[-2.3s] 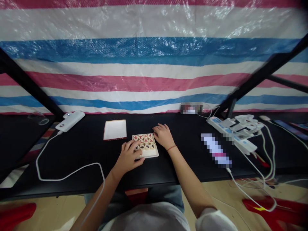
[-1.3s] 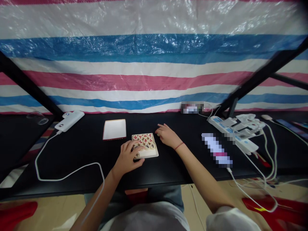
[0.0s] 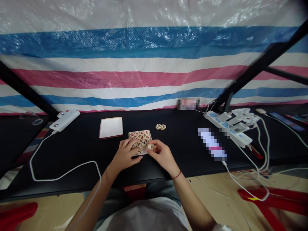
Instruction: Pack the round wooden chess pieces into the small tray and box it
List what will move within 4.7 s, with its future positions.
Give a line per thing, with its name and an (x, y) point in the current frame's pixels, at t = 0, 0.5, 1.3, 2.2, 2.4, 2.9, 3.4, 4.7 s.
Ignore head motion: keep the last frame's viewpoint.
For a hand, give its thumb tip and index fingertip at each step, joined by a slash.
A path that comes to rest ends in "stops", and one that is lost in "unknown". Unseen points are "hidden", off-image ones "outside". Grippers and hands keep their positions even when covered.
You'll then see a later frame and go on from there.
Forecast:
round wooden chess piece with black character: (150, 146) (139, 150) hidden hidden hidden hidden hidden hidden
round wooden chess piece with black character: (158, 126) (158, 126) (155, 128) (149, 132) (150, 135) (150, 141) (149, 144) (144, 148)
left hand: (139, 155)/(140, 151) (137, 155)/(139, 148) (140, 149)/(142, 140) (145, 152)/(144, 150) (145, 152)/(144, 150) (145, 152)/(145, 150) (145, 152)/(144, 150) (144, 152)/(145, 147)
right hand: (147, 149)/(148, 145) (138, 153)/(139, 153) (152, 129)/(150, 127) (148, 133)/(148, 130) (147, 138)/(149, 132) (148, 142)/(149, 139) (146, 146)/(147, 143) (147, 149)/(148, 151)

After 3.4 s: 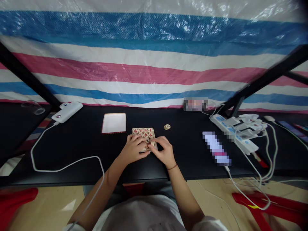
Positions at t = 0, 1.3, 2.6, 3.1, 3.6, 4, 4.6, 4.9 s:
round wooden chess piece with black character: (153, 144) (147, 147) stops
round wooden chess piece with black character: (167, 127) (167, 127) hidden (168, 143) (155, 147) (153, 147) stops
left hand: (148, 151)/(146, 148) (147, 150)/(148, 145) (148, 153)/(148, 140) (145, 152)/(146, 138) (145, 151)/(146, 139) (149, 152)/(149, 141) (127, 133)/(125, 126) (119, 132)/(120, 130)
right hand: (150, 145)/(151, 142) (150, 148)/(150, 150) (164, 130)/(163, 125) (166, 145)/(167, 140) (154, 150)/(154, 144) (154, 150)/(154, 149) (157, 149)/(157, 142) (159, 146)/(159, 140)

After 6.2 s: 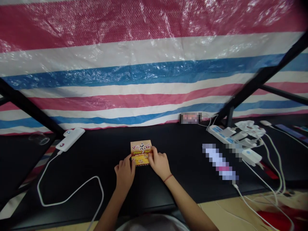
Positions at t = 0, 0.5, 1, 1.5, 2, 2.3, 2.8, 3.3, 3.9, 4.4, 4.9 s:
printed box lid with white inside: (141, 153) (143, 152) (143, 152) (143, 152) (143, 152) (143, 152) (143, 152) (143, 152) (143, 152) (136, 150) (118, 153)
left hand: (132, 162)/(131, 157) (127, 147)/(126, 152) (127, 149)/(126, 154) (128, 149)/(125, 155) (128, 150)/(125, 156) (127, 149)/(124, 155) (127, 149)/(125, 155) (128, 150)/(125, 155) (133, 150)/(134, 145) (129, 147)/(132, 145) (113, 152)/(108, 141)
right hand: (151, 154)/(151, 149) (154, 143)/(155, 147) (156, 145)/(156, 149) (156, 146)/(157, 151) (156, 146)/(157, 151) (156, 147)/(158, 151) (156, 147)/(158, 151) (155, 146)/(155, 147) (152, 143)/(153, 150) (143, 143)/(142, 139) (138, 143)/(136, 141)

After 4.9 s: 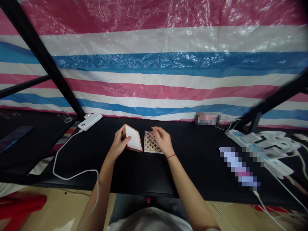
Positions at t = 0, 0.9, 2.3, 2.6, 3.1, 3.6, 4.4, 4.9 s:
printed box lid with white inside: (133, 138) (126, 142) stops
round wooden chess piece with red character: hidden (141, 135) (142, 135) (150, 135) (168, 130) (166, 132) stops
left hand: (128, 136)/(125, 126) (136, 139)/(138, 138) (143, 135)/(141, 135) (149, 135)/(148, 134) (140, 131)/(140, 134) (141, 134)/(140, 135) stops
right hand: (154, 131)/(151, 129) (160, 137)/(157, 137) (160, 137)/(157, 137) (158, 138)/(156, 131) (168, 133)/(167, 130) (167, 134)/(166, 133) stops

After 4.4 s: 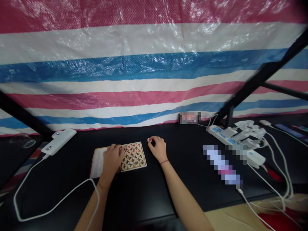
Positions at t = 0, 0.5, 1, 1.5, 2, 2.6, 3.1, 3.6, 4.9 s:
round wooden chess piece with red character: hidden hidden (128, 149) (149, 139) (149, 140) (147, 136) stops
left hand: (122, 149)/(121, 149) (123, 150)/(123, 150) (126, 148)/(126, 147) (120, 149)/(122, 147) (119, 152)/(122, 148) (119, 150)/(122, 146) (120, 149)/(120, 144) (127, 146)/(126, 150) (124, 142)/(122, 138)
right hand: (151, 142)/(150, 141) (151, 142)/(150, 141) (135, 154)/(133, 148) (149, 142)/(148, 139) (149, 142)/(148, 141) (148, 139)/(147, 138) (147, 139)/(147, 137) (141, 143)/(141, 145) (153, 138)/(152, 137)

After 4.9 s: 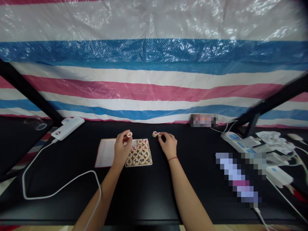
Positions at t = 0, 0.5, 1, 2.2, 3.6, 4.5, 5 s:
round wooden chess piece with red character: (129, 135) (139, 139) (160, 132) hidden (158, 134) stops
left hand: (131, 137)/(130, 131) (139, 142)/(139, 136) (140, 144)/(142, 137) (137, 142)/(139, 141) (138, 144)/(139, 140) (138, 144)/(140, 142) (139, 142)/(139, 137)
right hand: (160, 136)/(160, 135) (154, 137)/(153, 135) (159, 135)/(159, 133) (153, 138)/(153, 131) (147, 138)/(148, 134) (144, 143)/(142, 139) (142, 144)/(141, 139)

